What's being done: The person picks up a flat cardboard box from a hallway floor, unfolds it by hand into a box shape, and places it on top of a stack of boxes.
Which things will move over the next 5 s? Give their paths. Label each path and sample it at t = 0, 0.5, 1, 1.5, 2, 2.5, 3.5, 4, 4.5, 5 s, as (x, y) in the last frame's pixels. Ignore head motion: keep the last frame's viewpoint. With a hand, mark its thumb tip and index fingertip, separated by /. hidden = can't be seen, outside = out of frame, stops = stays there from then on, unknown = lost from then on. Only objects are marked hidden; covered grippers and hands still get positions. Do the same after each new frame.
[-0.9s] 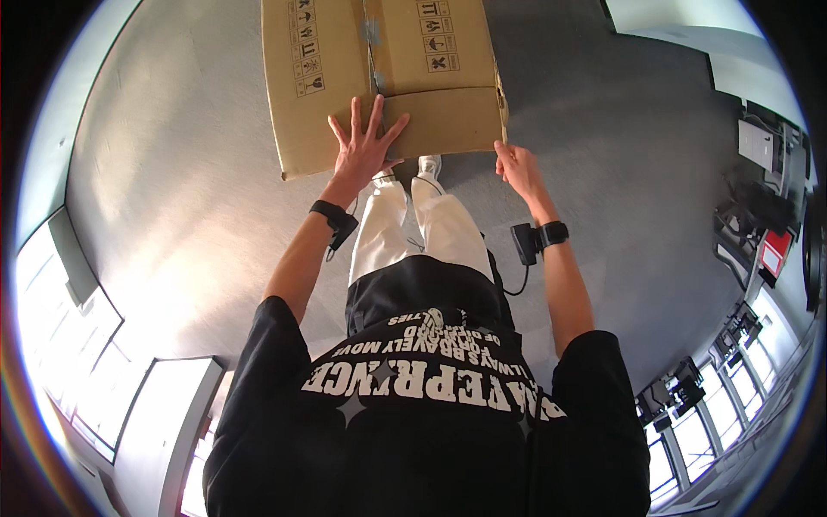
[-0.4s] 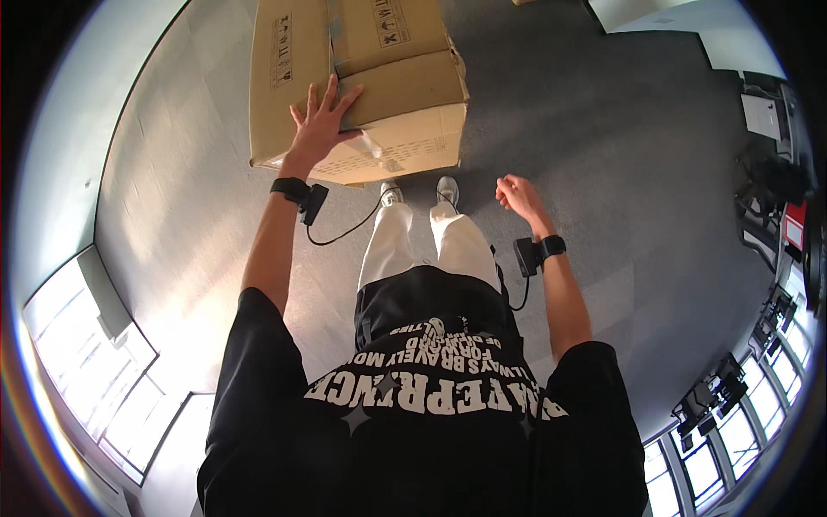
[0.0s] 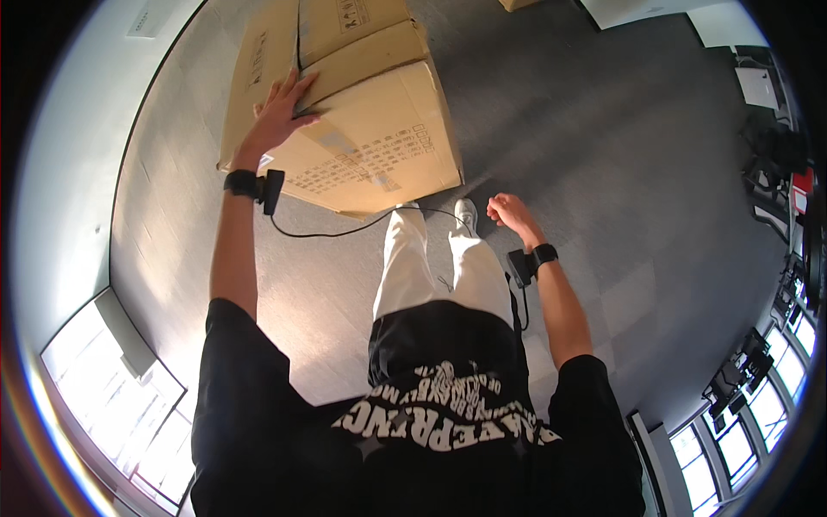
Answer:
large brown cardboard box: (342, 106) (302, 156) (257, 268) (214, 190) hidden hidden hidden hidden hidden hidden
left hand: (317, 117)/(313, 74) (169, 248)/(145, 202) (149, 403)/(143, 381) (242, 392)/(208, 390) (199, 332)/(206, 273) outside unknown
right hand: (489, 199)/(489, 211) (508, 183)/(502, 182) (524, 180)/(490, 167) unknown

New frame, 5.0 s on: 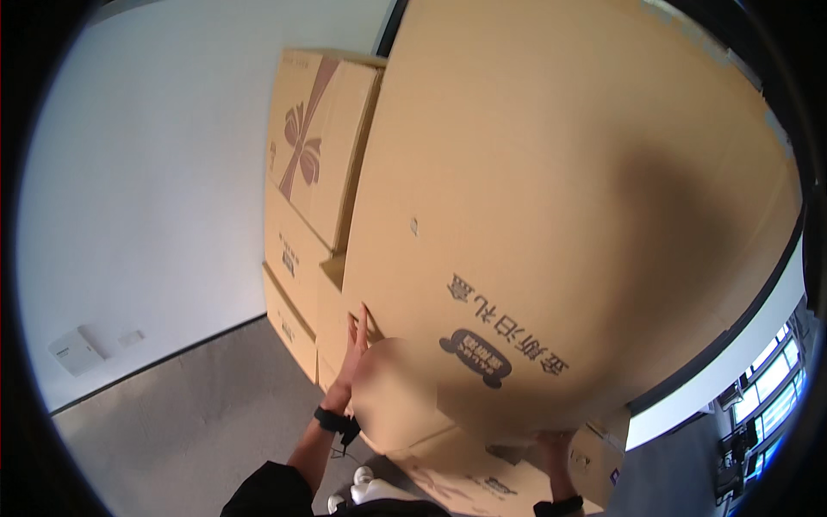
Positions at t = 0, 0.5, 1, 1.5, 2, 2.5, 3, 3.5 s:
large brown cardboard box: (556, 226) (567, 212) (563, 199) (557, 194) (554, 198) (541, 195) (535, 190) (507, 221)
left hand: (395, 357)/(362, 308) (368, 303)/(338, 265) (354, 285)/(341, 252) (363, 287)/(345, 241) (361, 275)/(345, 221) (380, 90)/(377, 67) (387, 66)/(389, 56) (388, 79)/(400, 85)
right hand: (534, 437)/(573, 412) (517, 444)/(560, 427) (495, 456)/(541, 439) (507, 442)/(550, 445) (503, 437)/(551, 440) (511, 426)/(557, 411) (685, 309)/(731, 280) (692, 295)/(696, 284)

